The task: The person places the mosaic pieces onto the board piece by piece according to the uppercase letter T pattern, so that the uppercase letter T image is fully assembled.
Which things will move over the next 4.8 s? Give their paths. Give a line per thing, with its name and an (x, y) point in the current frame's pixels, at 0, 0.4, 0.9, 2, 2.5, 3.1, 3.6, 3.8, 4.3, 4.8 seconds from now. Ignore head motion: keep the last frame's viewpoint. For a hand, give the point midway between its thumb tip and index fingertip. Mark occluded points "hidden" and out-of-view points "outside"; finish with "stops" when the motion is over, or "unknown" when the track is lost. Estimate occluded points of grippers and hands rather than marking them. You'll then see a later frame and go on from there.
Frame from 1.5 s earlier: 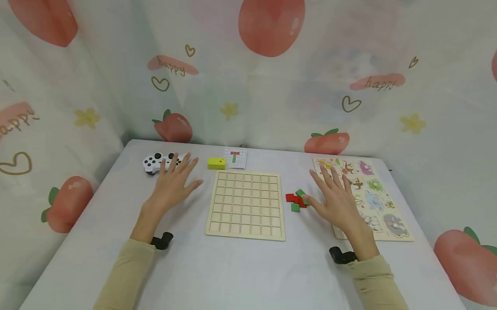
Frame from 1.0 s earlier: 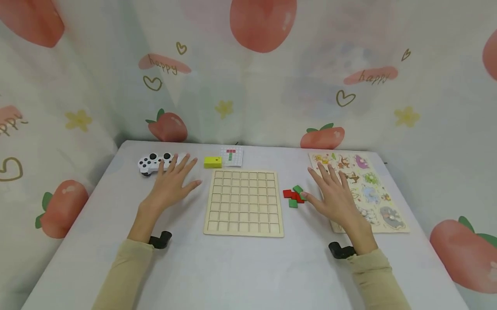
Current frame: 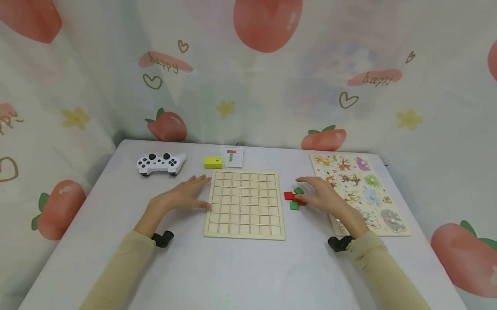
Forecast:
red square mosaic tile: (289, 195) (289, 195) (289, 195) (279, 188) (262, 182) (248, 182) (241, 181) (238, 182) stops
right hand: (305, 188) (301, 191) (296, 195) (287, 189) (271, 184) (257, 183) (248, 182) (245, 183) (243, 183) (251, 184)

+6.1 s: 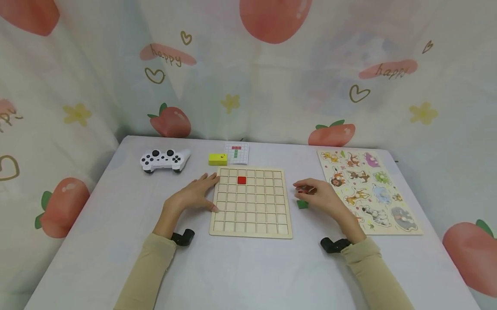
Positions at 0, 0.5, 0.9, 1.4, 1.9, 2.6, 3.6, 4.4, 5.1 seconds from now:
red square mosaic tile: (308, 199) (308, 199) (308, 198) (307, 197) (305, 193) (292, 183) (264, 181) (254, 180) (251, 180)
right hand: (304, 190) (315, 193) (317, 197) (316, 198) (313, 194) (300, 185) (271, 182) (262, 181) (262, 180)

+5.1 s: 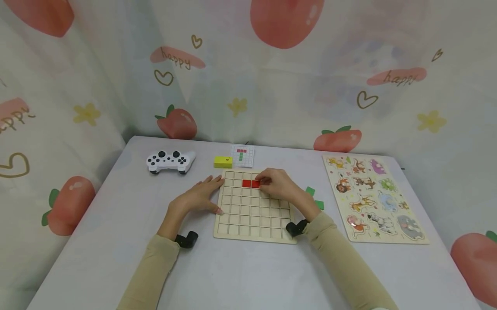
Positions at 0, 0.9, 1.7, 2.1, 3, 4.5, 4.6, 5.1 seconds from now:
red square mosaic tile: hidden hidden (304, 199) (305, 199) (302, 199) (279, 164) (278, 165) (277, 169)
right hand: (267, 183) (291, 190) (314, 196) (314, 199) (309, 198) (290, 164) (288, 165) (287, 169)

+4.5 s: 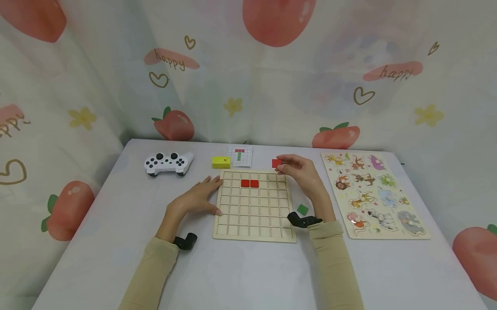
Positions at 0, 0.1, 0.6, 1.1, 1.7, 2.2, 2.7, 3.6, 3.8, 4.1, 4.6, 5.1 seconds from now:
red square mosaic tile: (276, 163) (276, 164) (275, 168) (267, 179) (264, 183) stops
right hand: (287, 163) (286, 164) (285, 168) (277, 178) (273, 182) (276, 180) (284, 176) (318, 177) (319, 180) (319, 184) stops

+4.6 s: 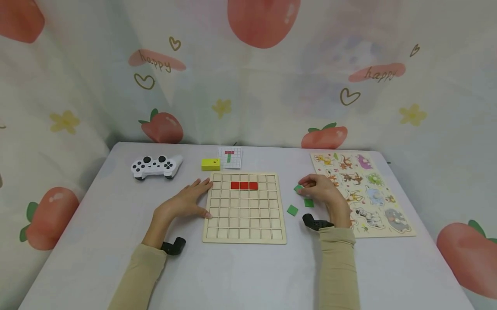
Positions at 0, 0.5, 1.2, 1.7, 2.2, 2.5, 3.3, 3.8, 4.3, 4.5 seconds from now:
green square mosaic tile: (298, 188) (298, 188) (292, 183) (277, 179) (264, 181) (258, 183) (247, 192) stops
right hand: (307, 188) (307, 187) (301, 177) (288, 176) (276, 179) (269, 181) (256, 191) (254, 193) (255, 192) (257, 190)

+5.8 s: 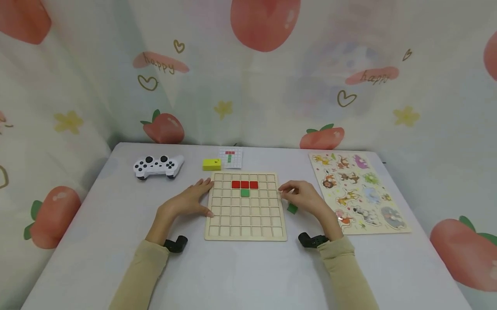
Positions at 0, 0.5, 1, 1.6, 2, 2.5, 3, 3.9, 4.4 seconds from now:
green square mosaic tile: (292, 208) (293, 209) (291, 207) (290, 207) (287, 202) (272, 194) (257, 194) (245, 200) (245, 201)
right hand: (289, 193) (298, 201) (299, 206) (299, 206) (295, 202) (280, 192) (267, 193) (255, 200) (257, 200)

